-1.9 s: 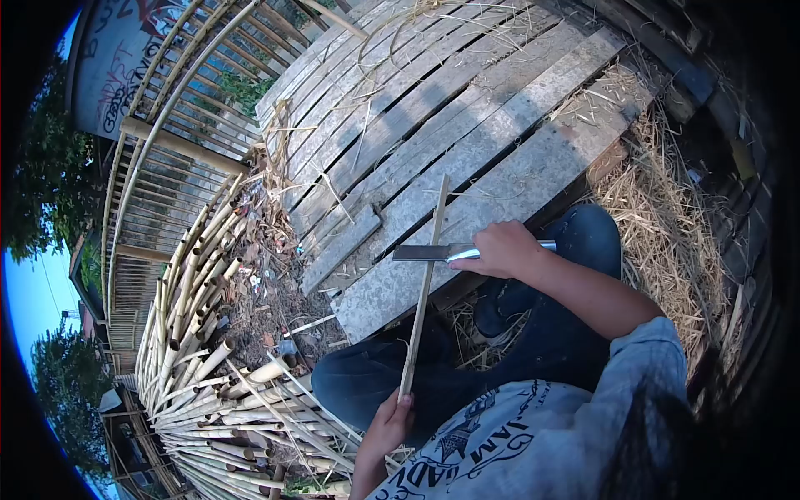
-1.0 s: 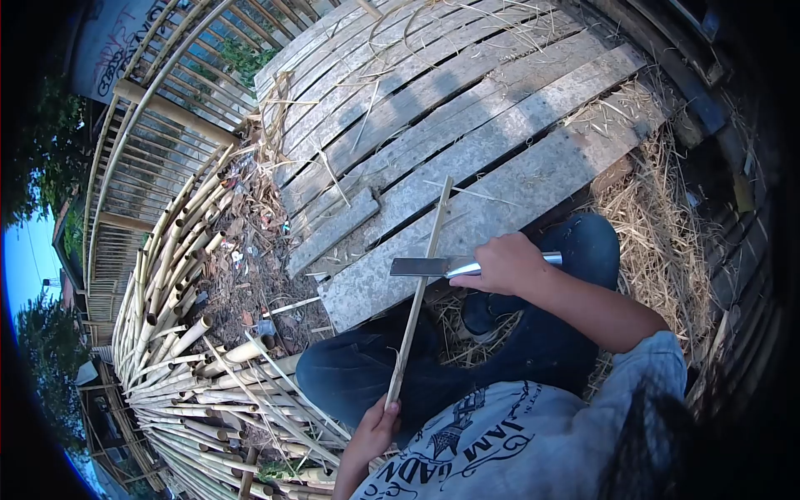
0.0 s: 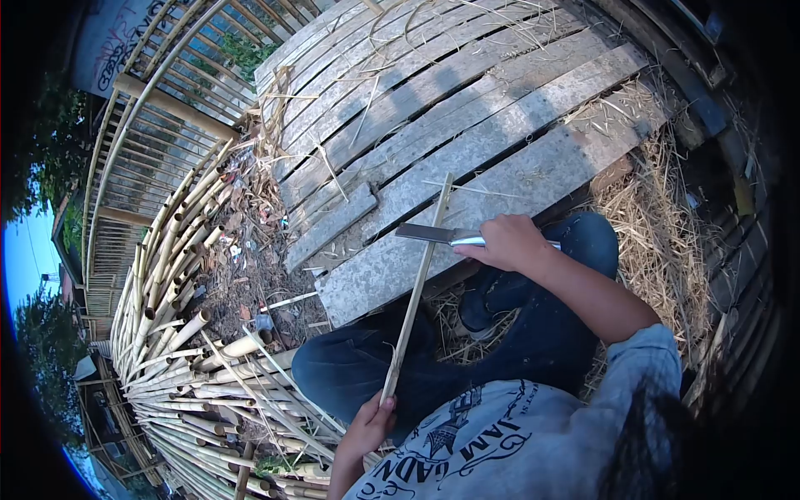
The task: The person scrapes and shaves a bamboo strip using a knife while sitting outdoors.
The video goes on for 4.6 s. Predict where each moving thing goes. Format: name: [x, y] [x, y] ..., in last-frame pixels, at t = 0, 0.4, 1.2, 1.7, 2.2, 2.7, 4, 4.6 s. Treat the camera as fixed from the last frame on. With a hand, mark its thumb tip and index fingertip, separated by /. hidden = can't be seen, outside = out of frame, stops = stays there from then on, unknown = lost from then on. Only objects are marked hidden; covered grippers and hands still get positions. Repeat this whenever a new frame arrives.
knife with metal handle: [471, 240] [499, 199] [439, 314] [446, 318] [448, 291] [452, 291] [454, 282] [468, 243]
right hand: [461, 251]/[494, 242] [487, 218]/[518, 220] [432, 332]/[465, 322] [439, 334]/[474, 320] [440, 306]/[475, 299] [443, 310]/[482, 296] [445, 295]/[482, 285] [460, 256]/[496, 252]

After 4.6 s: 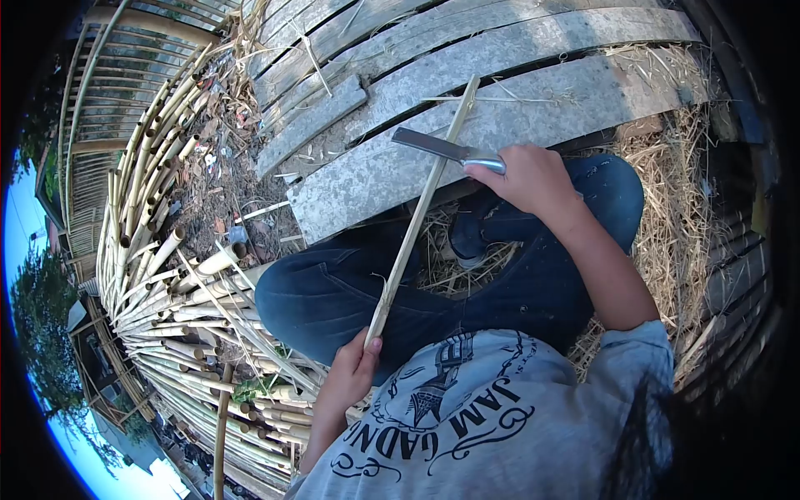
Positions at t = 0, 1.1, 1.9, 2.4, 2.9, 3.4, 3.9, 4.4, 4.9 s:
knife with metal handle: [479, 159] [495, 161] [501, 132] [490, 153] [498, 134] [514, 112] [516, 112] [507, 137] [498, 151]
right hand: [468, 174]/[510, 176] [486, 171]/[527, 170] [486, 145]/[526, 155] [480, 164]/[525, 165] [486, 146]/[528, 154] [503, 119]/[543, 136] [502, 129]/[542, 141] [495, 150]/[535, 154] [494, 171]/[521, 161]

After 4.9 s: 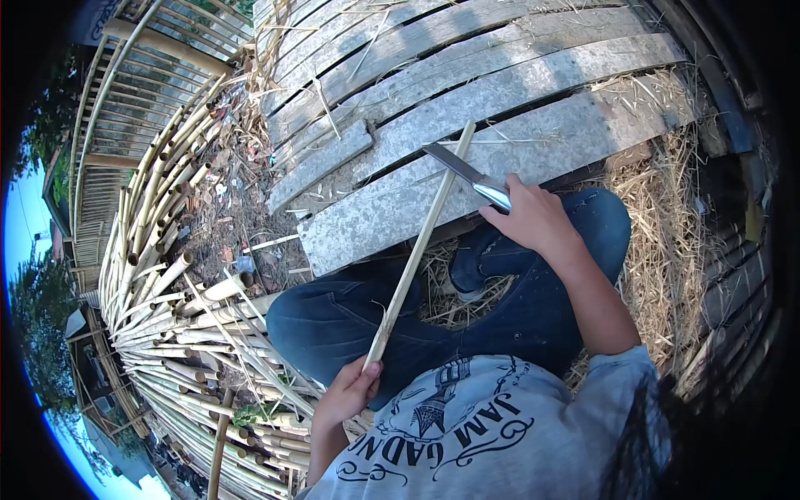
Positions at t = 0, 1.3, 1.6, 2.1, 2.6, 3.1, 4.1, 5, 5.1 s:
flat bamboo strip: [421, 245] [409, 248] [409, 252] [405, 251] [405, 254] [406, 255] stops
knife with metal handle: [490, 191] [473, 205] [479, 213] [460, 257] [461, 225] [463, 228] [438, 296] [428, 316] [426, 317]
left hand: [374, 361]/[378, 376] [361, 367]/[353, 374] stops
right hand: [486, 210]/[511, 200] [474, 213]/[482, 210] [478, 222]/[481, 216] [462, 266]/[464, 263] [460, 236]/[468, 235] [460, 241]/[468, 236] [446, 304]/[451, 302] [434, 328]/[439, 328] [435, 324]/[434, 328]

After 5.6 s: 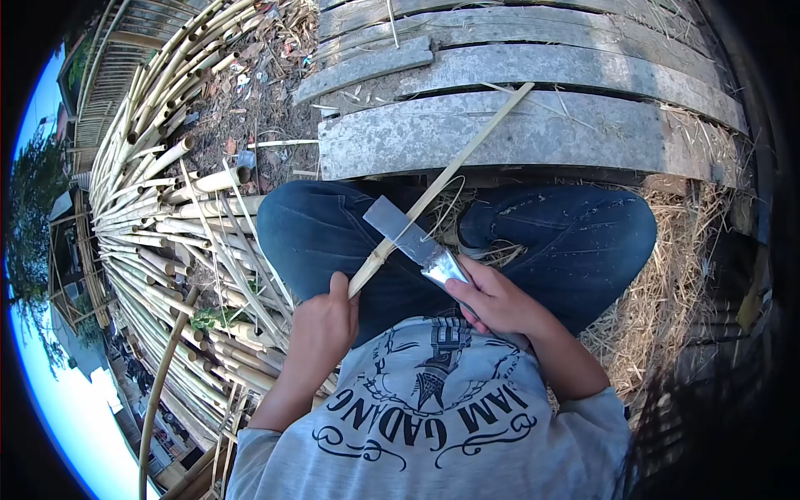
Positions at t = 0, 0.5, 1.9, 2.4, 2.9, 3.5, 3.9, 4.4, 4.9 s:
right hand: [446, 282]/[440, 281] [442, 292]/[436, 277] [461, 263]/[451, 296] [444, 275]/[444, 306] [441, 277]/[444, 298] [434, 282]/[439, 302] [444, 262]/[445, 283] [434, 282]/[442, 299] [432, 282]/[440, 296]

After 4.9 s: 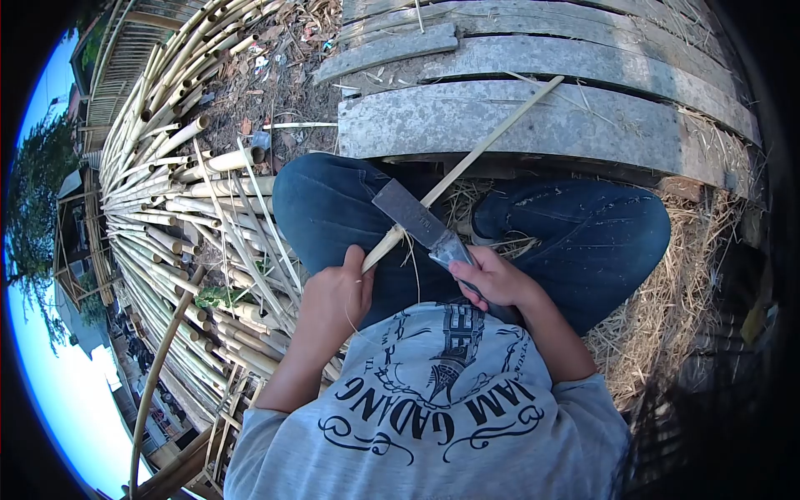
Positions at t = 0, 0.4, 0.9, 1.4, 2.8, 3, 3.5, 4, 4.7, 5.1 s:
flat bamboo strip: [456, 172] [458, 177] [468, 179] [470, 189] [502, 151] [476, 118] [521, 89] [505, 121] [484, 68] [515, 92]
knife with metal handle: [449, 250] [460, 246] [466, 206] [462, 236] [523, 215] [551, 206] [507, 242] [504, 205] [496, 207] [553, 171]
left hand: [371, 267]/[356, 269] [369, 268]/[355, 270] [383, 276]/[365, 278] [408, 292]/[399, 295] [426, 262]/[411, 259] [424, 255]/[410, 252] [482, 230]/[473, 229] [474, 230]/[467, 235] [459, 222]/[449, 226] [459, 240]/[458, 248]
right hand: [448, 264]/[456, 279] [463, 257]/[466, 280] [424, 257]/[445, 238] [438, 242]/[446, 231] [494, 237]/[507, 226] [521, 215]/[533, 213] [496, 261]/[511, 236] [506, 225]/[517, 200] [493, 231]/[508, 198] [547, 194]/[564, 173]

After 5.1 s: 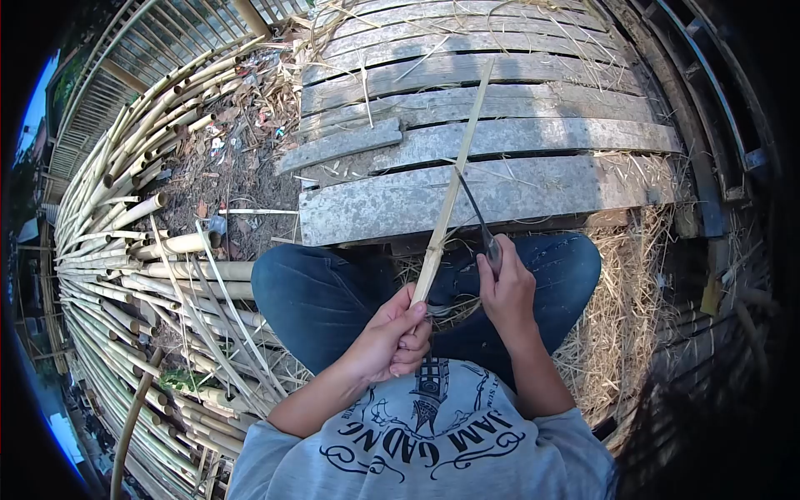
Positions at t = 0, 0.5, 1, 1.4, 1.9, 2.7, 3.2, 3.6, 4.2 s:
flat bamboo strip: [454, 185] [467, 193] [480, 199] [483, 196] [483, 201] [454, 193] [433, 171] [438, 162] [452, 171]
knife with metal handle: [488, 237] [483, 252] [510, 241] [483, 278] [484, 281] [475, 267] [461, 282] [470, 281] [481, 277]
left hand: [423, 301]/[423, 307] [432, 307]/[427, 312] [440, 316]/[438, 320] [448, 319]/[440, 324] [447, 322]/[440, 327] [430, 319]/[423, 323] [418, 303]/[407, 306] [413, 306]/[406, 306] [420, 309]/[411, 311]
right hand: [485, 256]/[496, 237] [481, 263]/[493, 248] [500, 252]/[516, 236] [477, 283]/[489, 267] [478, 283]/[489, 272] [470, 271]/[479, 263] [462, 293]/[469, 276] [475, 290]/[478, 266] [483, 275]/[493, 259]

